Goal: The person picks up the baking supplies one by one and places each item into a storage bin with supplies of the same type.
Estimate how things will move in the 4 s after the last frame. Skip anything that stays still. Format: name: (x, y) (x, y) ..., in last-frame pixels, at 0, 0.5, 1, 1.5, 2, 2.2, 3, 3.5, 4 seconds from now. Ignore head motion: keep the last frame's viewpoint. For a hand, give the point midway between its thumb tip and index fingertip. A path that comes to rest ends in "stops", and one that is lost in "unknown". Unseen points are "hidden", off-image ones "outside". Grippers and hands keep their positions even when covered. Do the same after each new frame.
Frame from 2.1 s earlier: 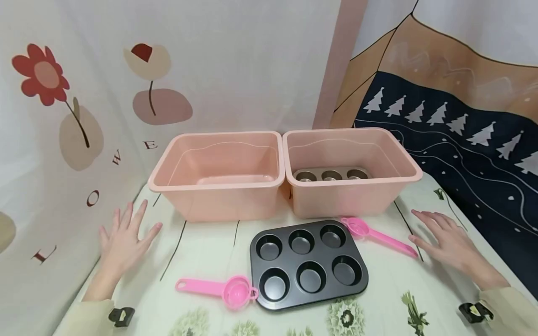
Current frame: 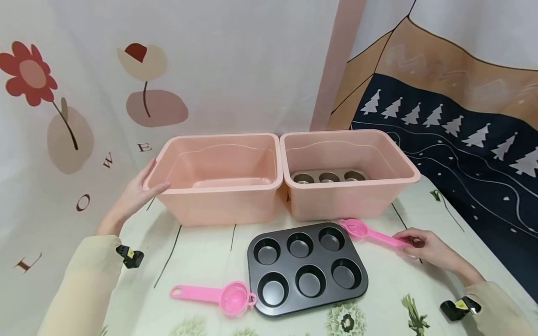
pink egg separator: (377, 236) (378, 232) (383, 229) (379, 227) (368, 227) (363, 227) (333, 224) (326, 221) (321, 217)
right hand: (393, 244) (394, 236) (400, 232) (395, 231) (383, 231) (377, 229) (347, 226) (340, 222) (337, 217)

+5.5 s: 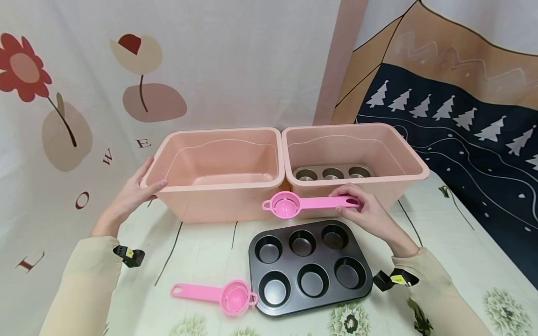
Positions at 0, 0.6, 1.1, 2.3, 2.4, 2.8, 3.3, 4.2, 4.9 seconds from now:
pink egg separator: (309, 203) (303, 197) (295, 192) (265, 185) (262, 184) (254, 181) (246, 178) (235, 168) (229, 166)
right hand: (327, 203) (321, 197) (313, 192) (283, 184) (280, 181) (272, 178) (264, 174) (250, 164) (242, 161)

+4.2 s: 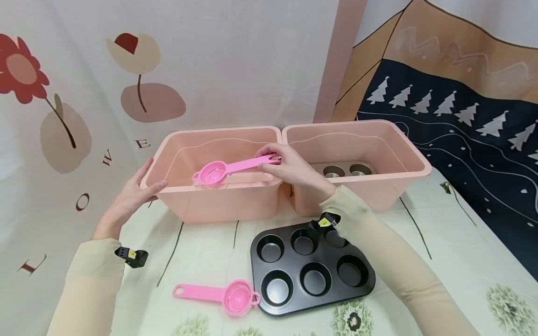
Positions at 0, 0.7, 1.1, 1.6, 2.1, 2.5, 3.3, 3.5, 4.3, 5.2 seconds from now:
pink egg separator: (235, 167) (229, 165) (229, 160) (225, 160) (217, 168) (221, 174) (231, 178) (233, 178) hidden hidden
right hand: (250, 163) (242, 160) (241, 156) (235, 155) (226, 162) (226, 166) (226, 173) (226, 173) (225, 168) (226, 175)

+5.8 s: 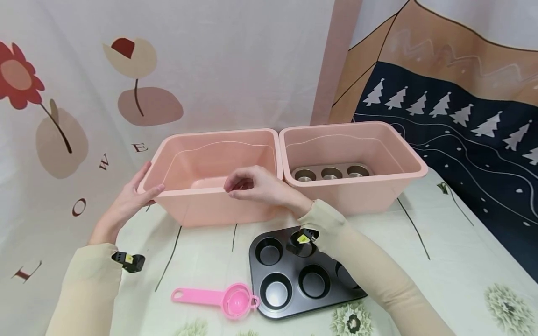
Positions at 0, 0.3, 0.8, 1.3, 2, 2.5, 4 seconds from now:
right hand: (220, 193) (218, 201) (221, 214) (224, 227) (229, 245) (230, 257) (234, 294)

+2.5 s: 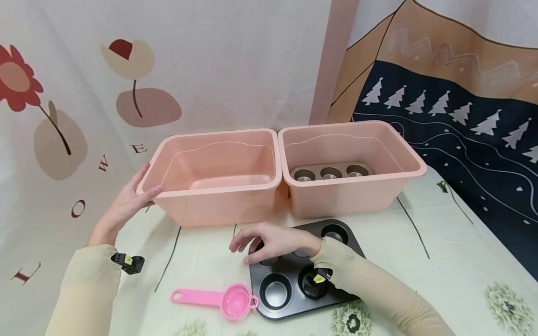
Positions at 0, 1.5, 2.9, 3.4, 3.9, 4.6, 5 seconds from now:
pink egg separator: (215, 299) (215, 299) (210, 303) (203, 299) (202, 298) (203, 289) (208, 276)
right hand: (230, 258) (233, 294) (223, 308) (216, 299) (214, 300) (217, 289) (219, 278)

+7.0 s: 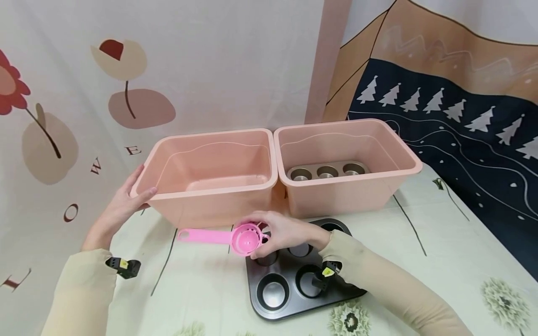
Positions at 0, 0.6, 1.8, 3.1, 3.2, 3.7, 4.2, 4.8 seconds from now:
pink egg separator: (223, 238) (225, 229) (231, 201) (237, 179) (236, 177) (232, 172) (233, 178) (233, 182)
right hand: (236, 242) (239, 234) (244, 208) (249, 181) (248, 179) (241, 172) (240, 173) (236, 173)

